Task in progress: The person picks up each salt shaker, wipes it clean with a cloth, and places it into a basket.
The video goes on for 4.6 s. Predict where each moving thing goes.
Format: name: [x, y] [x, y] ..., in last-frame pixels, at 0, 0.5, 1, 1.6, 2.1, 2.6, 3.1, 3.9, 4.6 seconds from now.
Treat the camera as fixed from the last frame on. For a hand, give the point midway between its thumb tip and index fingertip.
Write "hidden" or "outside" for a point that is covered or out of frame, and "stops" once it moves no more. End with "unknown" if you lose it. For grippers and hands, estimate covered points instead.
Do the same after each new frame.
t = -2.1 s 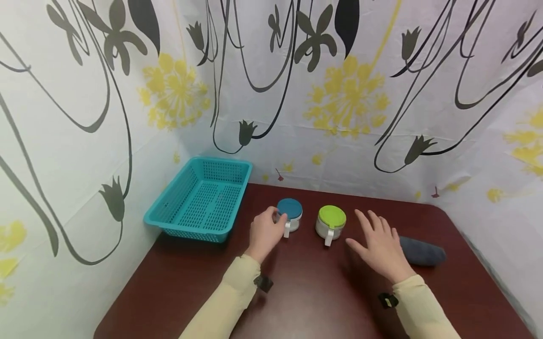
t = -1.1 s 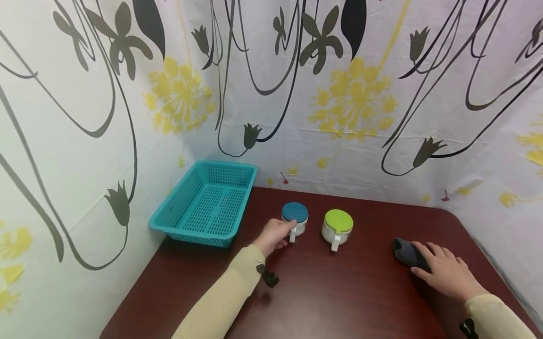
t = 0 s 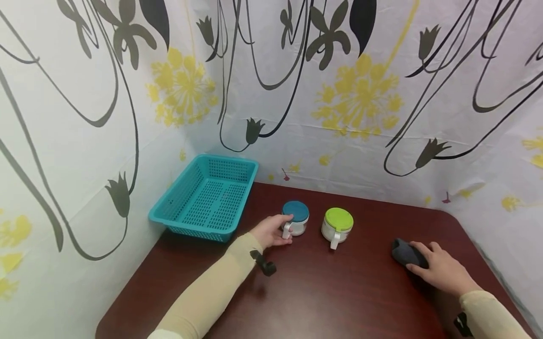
white salt shaker with blue lid: [295, 217] [299, 221] [295, 220] [292, 220] [298, 216] [302, 217] [305, 217] [307, 213] [303, 216]
rolled dark gray cloth: [413, 256] [412, 257] [414, 263] [405, 252] [383, 238] [357, 232] [337, 230] [329, 236] [333, 229]
left hand: [298, 221] [298, 222] [294, 220] [290, 219] [298, 223] [303, 224] [311, 225] [312, 224] [308, 226]
right hand: [412, 256] [413, 257] [416, 262] [407, 251] [386, 240] [363, 233] [342, 230] [335, 240] [340, 230]

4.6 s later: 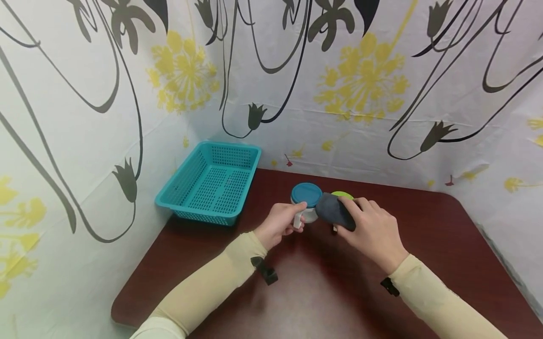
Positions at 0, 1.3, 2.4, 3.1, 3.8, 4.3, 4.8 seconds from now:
white salt shaker with blue lid: [306, 201] [306, 203] [309, 211] [314, 217] stops
rolled dark gray cloth: [336, 212] [332, 218] [336, 225] [345, 209] [339, 207] [336, 217] [337, 213]
left hand: [311, 210] [303, 211] [300, 219] [307, 223] [305, 223] [303, 223] [305, 227]
right hand: [343, 213] [339, 220] [342, 228] [352, 211] [346, 213] [341, 220] [343, 215]

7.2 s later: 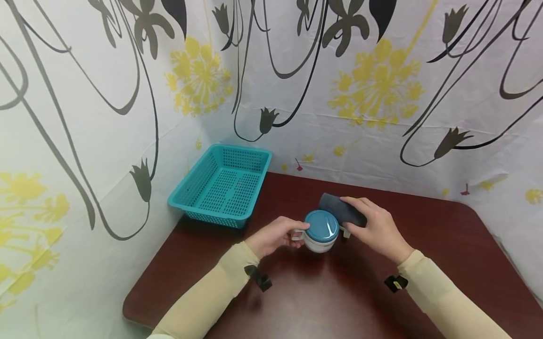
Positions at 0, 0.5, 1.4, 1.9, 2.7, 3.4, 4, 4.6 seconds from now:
white salt shaker with blue lid: [321, 231] [322, 237] [325, 246] [327, 250] [324, 245] [307, 221] stops
rolled dark gray cloth: [343, 210] [340, 222] [342, 217] [336, 222] [342, 223] [345, 222] [343, 214] [325, 226]
left hand: [311, 232] [313, 234] [311, 241] [312, 244] [313, 240] [299, 224] [308, 230] [308, 232]
right hand: [348, 212] [341, 225] [346, 219] [341, 226] [343, 227] [350, 224] [348, 215] [330, 228]

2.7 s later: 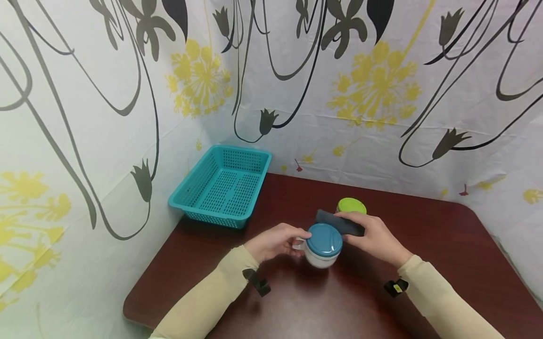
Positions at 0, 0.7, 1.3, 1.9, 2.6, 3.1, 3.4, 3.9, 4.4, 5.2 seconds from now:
white salt shaker with blue lid: [323, 245] [306, 220] [309, 222] [305, 224] [310, 227] [310, 226] [308, 228] [312, 230] [312, 230] [312, 241]
rolled dark gray cloth: [341, 223] [344, 222] [341, 213] [324, 225] [336, 215] [337, 213] [326, 224] [333, 218] [333, 214] [319, 224]
left hand: [312, 240] [298, 224] [307, 229] [308, 231] [307, 235] [307, 235] [308, 236] [307, 238] [307, 238] [311, 242]
right hand: [342, 227] [349, 223] [347, 215] [329, 228] [342, 216] [343, 215] [332, 226] [339, 218] [339, 214] [323, 225]

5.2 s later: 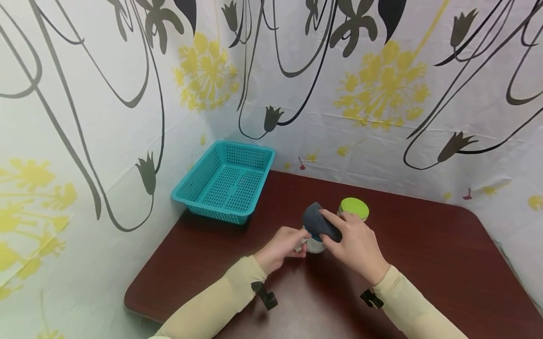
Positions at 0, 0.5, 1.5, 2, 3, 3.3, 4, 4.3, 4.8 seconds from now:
white salt shaker with blue lid: [315, 240] [320, 239] [322, 241] [321, 243] [324, 229] [310, 210] [278, 171] [265, 158] [250, 150]
rolled dark gray cloth: [322, 223] [330, 218] [328, 216] [319, 217] [337, 202] [354, 198] [388, 207] [396, 213] [411, 222]
left hand: [314, 241] [316, 245] [320, 245] [319, 247] [316, 237] [304, 219] [274, 180] [261, 164] [247, 153]
right hand: [326, 225] [336, 220] [331, 217] [323, 218] [343, 204] [362, 201] [395, 210] [404, 216] [419, 225]

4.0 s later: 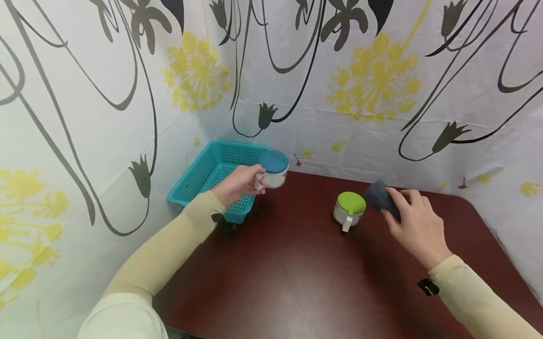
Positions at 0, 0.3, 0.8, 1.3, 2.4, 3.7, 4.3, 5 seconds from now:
white salt shaker with blue lid: [273, 169] [259, 156] [245, 149] [231, 151] [226, 163] stops
rolled dark gray cloth: [384, 201] [392, 206] [407, 214] [418, 229] [414, 238] [418, 236] stops
left hand: [269, 177] [256, 162] [242, 152] [231, 149] [224, 164] [271, 147] [331, 192] [355, 221]
right hand: [390, 202] [400, 208] [415, 217] [427, 233] [425, 240] [424, 235] [424, 230] [426, 236]

